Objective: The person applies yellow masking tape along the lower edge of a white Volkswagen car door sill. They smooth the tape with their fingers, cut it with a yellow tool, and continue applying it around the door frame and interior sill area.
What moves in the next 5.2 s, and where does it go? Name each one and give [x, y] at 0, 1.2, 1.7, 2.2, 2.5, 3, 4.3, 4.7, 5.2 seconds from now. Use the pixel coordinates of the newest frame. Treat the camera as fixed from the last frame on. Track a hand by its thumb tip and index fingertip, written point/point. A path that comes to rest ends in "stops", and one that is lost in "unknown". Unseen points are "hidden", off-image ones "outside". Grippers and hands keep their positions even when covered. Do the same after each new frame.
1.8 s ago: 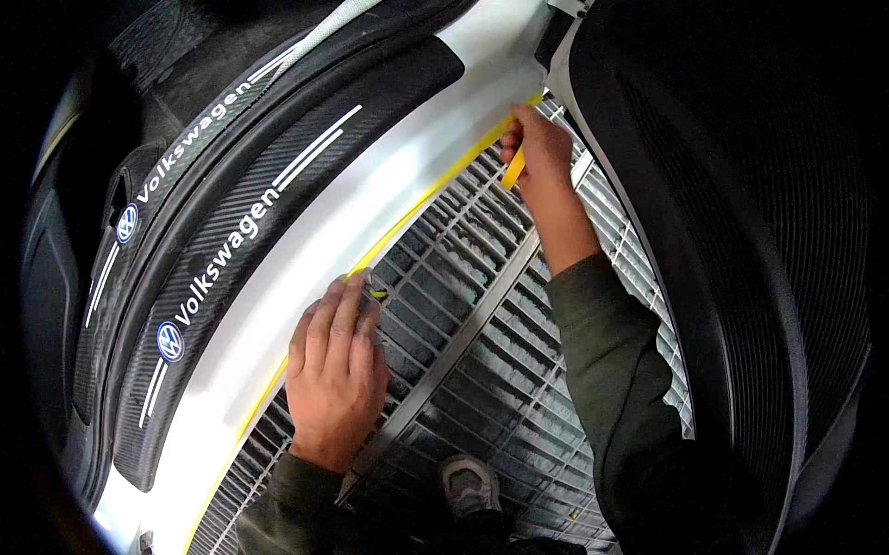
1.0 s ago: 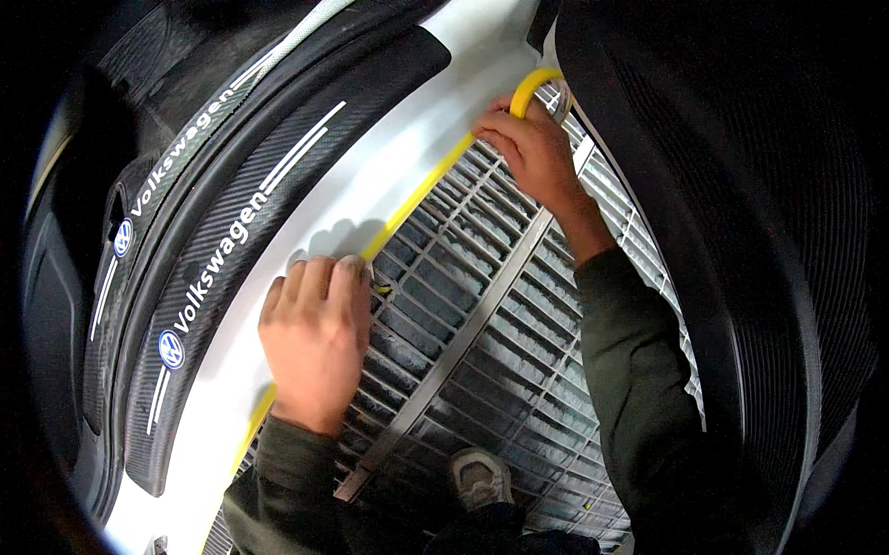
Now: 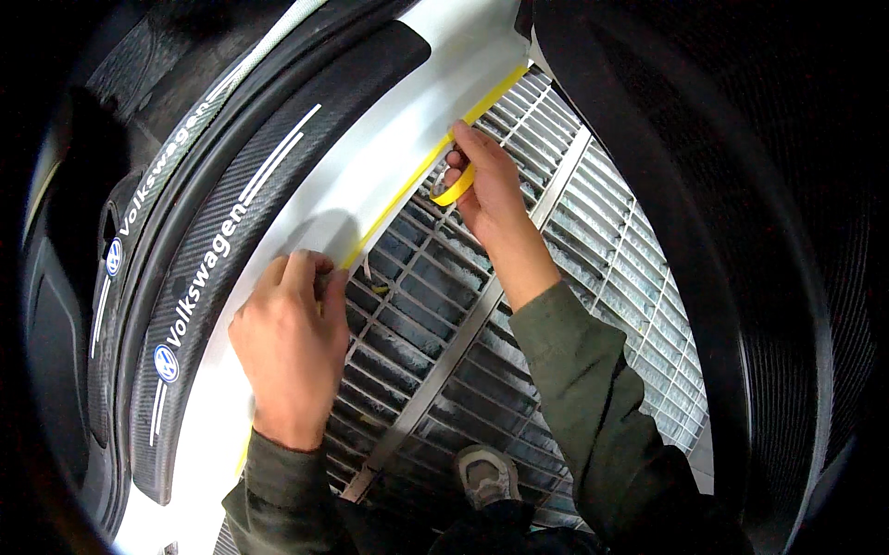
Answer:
roll of yellow masking tape: [453, 182] [489, 134] [491, 134] [486, 144] [468, 161] [455, 180] [490, 140] [518, 123] [543, 201]
left hand: [332, 279]/[318, 275] [418, 295]/[418, 232] stops
right hand: [458, 124]/[459, 130] [519, 83]/[503, 98] [507, 69]/[500, 89] [500, 91]/[490, 106] [463, 110]/[474, 122] [441, 136]/[453, 142] [523, 85]/[506, 104] [534, 70]/[526, 82] [544, 151]/[541, 153]

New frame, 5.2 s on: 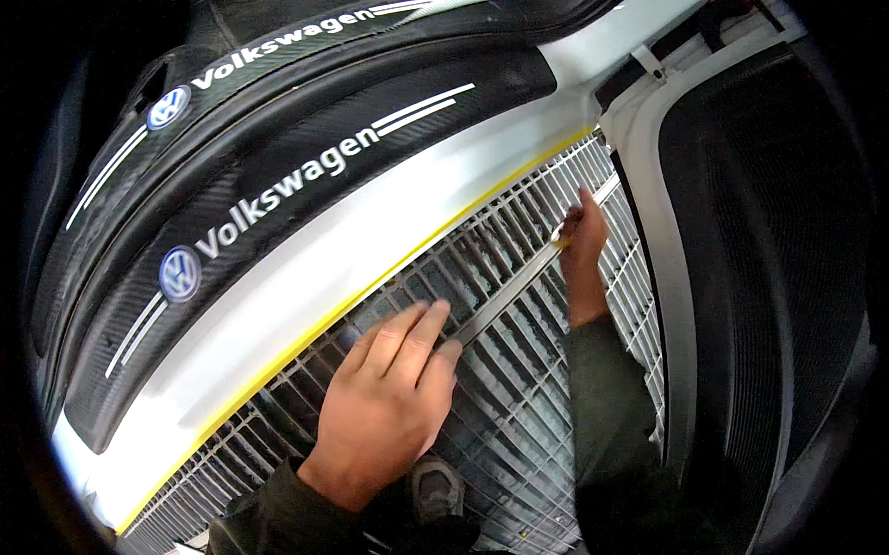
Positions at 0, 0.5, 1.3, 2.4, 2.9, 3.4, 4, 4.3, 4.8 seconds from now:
roll of yellow masking tape: [564, 237] [383, 435] outside outside [187, 521] [200, 508] [193, 512] [191, 516] [194, 530]
left hand: [443, 382]/[452, 348] [369, 456]/[354, 406] outside/[196, 527] outside/[151, 539] [203, 539]/[188, 531] [216, 530]/[195, 518] [208, 529]/[196, 520] [203, 525]/[198, 514] [135, 504]/[144, 500]
right hand: [583, 194]/[577, 193] [402, 460]/[391, 371] outside/[170, 550] outside/[129, 532] [215, 544]/[161, 502] [230, 530]/[170, 489] [219, 531]/[164, 488] [210, 542]/[159, 499] [202, 539]/[184, 519]

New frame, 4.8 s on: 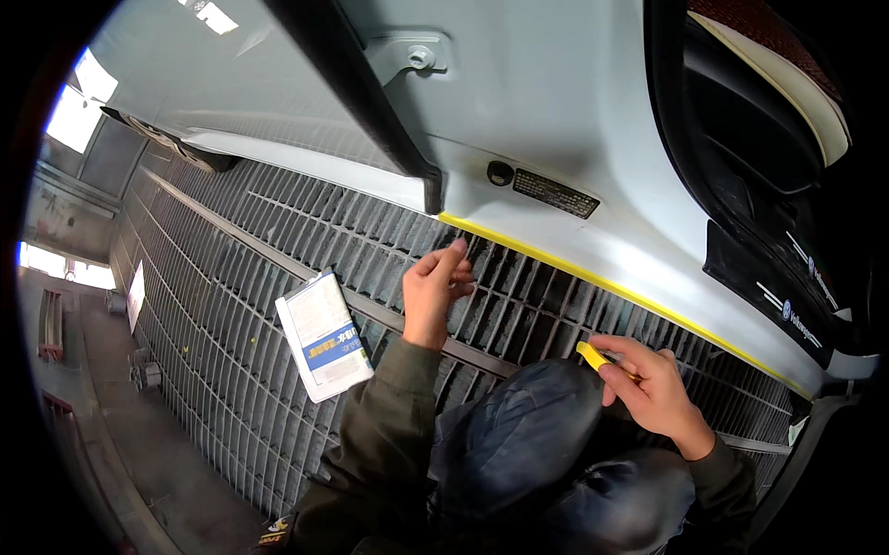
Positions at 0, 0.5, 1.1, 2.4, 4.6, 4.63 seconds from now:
roll of yellow masking tape: [597, 359] [590, 366] [593, 367] [630, 355] [687, 342] [688, 342]
left hand: [459, 245]/[464, 256] [443, 213]/[447, 229] [451, 223]/[463, 228] [512, 305]/[515, 305] [441, 212]/[435, 210] [440, 212]/[435, 211]
right hand: [602, 372]/[596, 344] [599, 374]/[590, 350] [598, 379]/[588, 358] [618, 381]/[618, 350] [672, 332]/[679, 342] [672, 331]/[680, 341]

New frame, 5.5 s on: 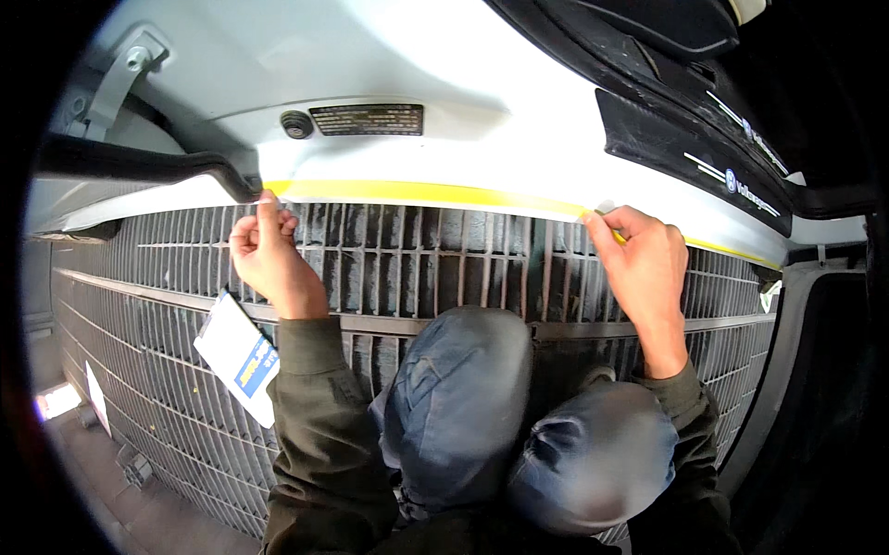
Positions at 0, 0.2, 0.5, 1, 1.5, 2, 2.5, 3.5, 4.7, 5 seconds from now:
roll of yellow masking tape: [613, 230] [615, 230] [608, 233] [613, 236] [614, 245] [615, 229] [620, 271] [684, 255] [695, 254] [714, 278]
left hand: [266, 197]/[259, 216] [381, 241]/[381, 232] [452, 266]/[480, 216] [429, 252]/[455, 201] [348, 252]/[344, 201] [493, 275]/[538, 238] [495, 270]/[541, 234] [481, 262]/[526, 231] [600, 288]/[643, 245] [591, 284]/[637, 243]
right hand: [595, 217]/[607, 230] [595, 218]/[610, 231] [597, 218]/[612, 231] [598, 217]/[613, 231] [600, 220]/[614, 233] [594, 217]/[605, 230] [597, 294]/[615, 243] [674, 246]/[681, 250] [687, 259]/[694, 243] [700, 300]/[703, 277]

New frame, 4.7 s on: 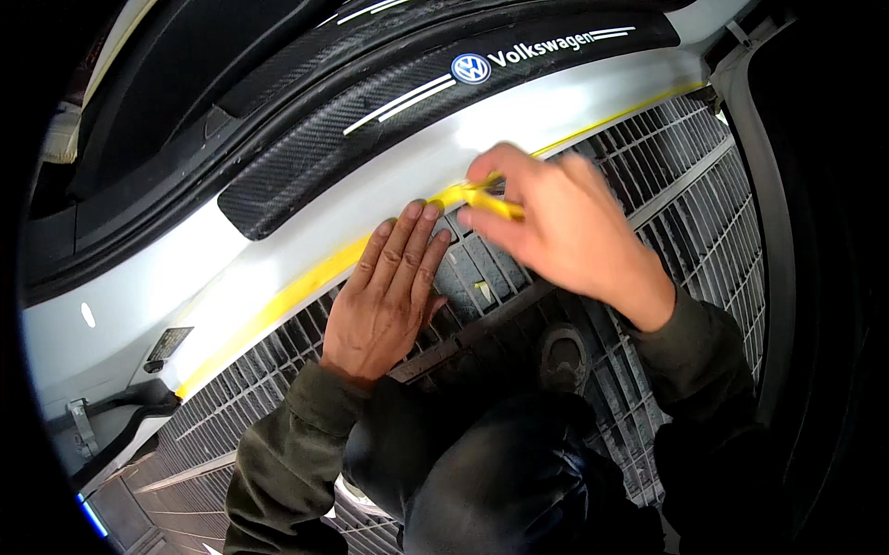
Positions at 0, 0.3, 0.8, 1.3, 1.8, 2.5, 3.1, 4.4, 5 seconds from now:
roll of yellow masking tape: [497, 197] [563, 195] [576, 143] [572, 138] [637, 155] [636, 120] [637, 120] hidden [677, 118]
left hand: [439, 298]/[445, 228] [431, 298]/[439, 229] [431, 301]/[444, 228] [516, 266]/[524, 193] [510, 263]/[516, 191] [510, 264]/[529, 188] [597, 206]/[604, 141] [604, 211]/[611, 142] [650, 168]/[656, 114]
right hand: [484, 216]/[490, 183] [559, 238]/[542, 208] [566, 146]/[576, 146] [561, 139]/[573, 138] [628, 175]/[613, 145] [626, 118]/[632, 123] [628, 128]/[631, 112] [664, 101]/[668, 100] [669, 117]/[671, 94]

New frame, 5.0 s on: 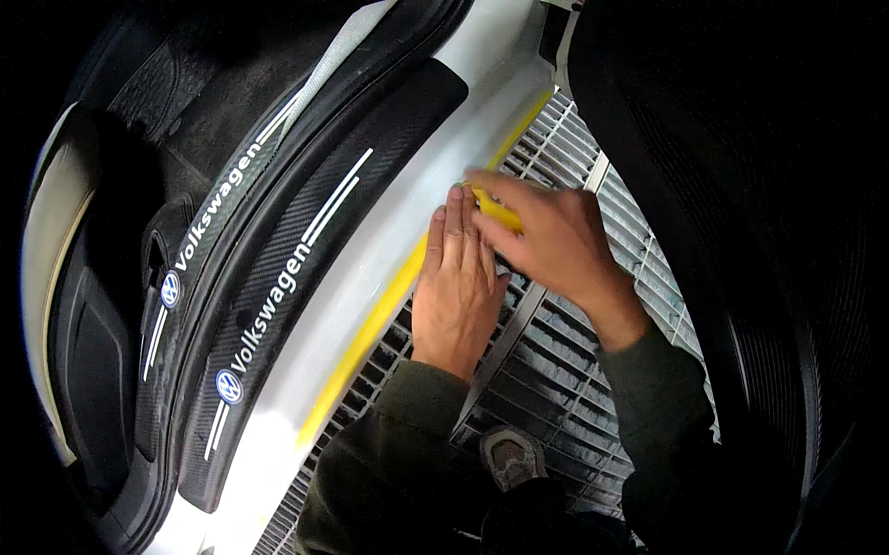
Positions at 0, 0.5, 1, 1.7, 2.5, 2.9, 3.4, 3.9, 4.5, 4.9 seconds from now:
roll of yellow masking tape: [499, 207] [572, 135] [560, 116] [555, 122] [611, 225] [586, 280] [494, 369] [481, 418] stops
left hand: [501, 271]/[479, 204] [504, 285]/[480, 213] [510, 282]/[482, 212] [536, 218]/[516, 154] [529, 210]/[514, 155] [533, 209]/[521, 158] [489, 368]/[481, 365] [485, 416]/[479, 417] stops
right hand: [487, 213]/[479, 175] [543, 143]/[543, 121] [516, 124]/[519, 96] [519, 134]/[526, 107] [599, 211]/[600, 211] [614, 249]/[604, 239] [520, 262]/[512, 245] [523, 167]/[542, 144] [576, 157]/[560, 145] [588, 138]/[581, 124]

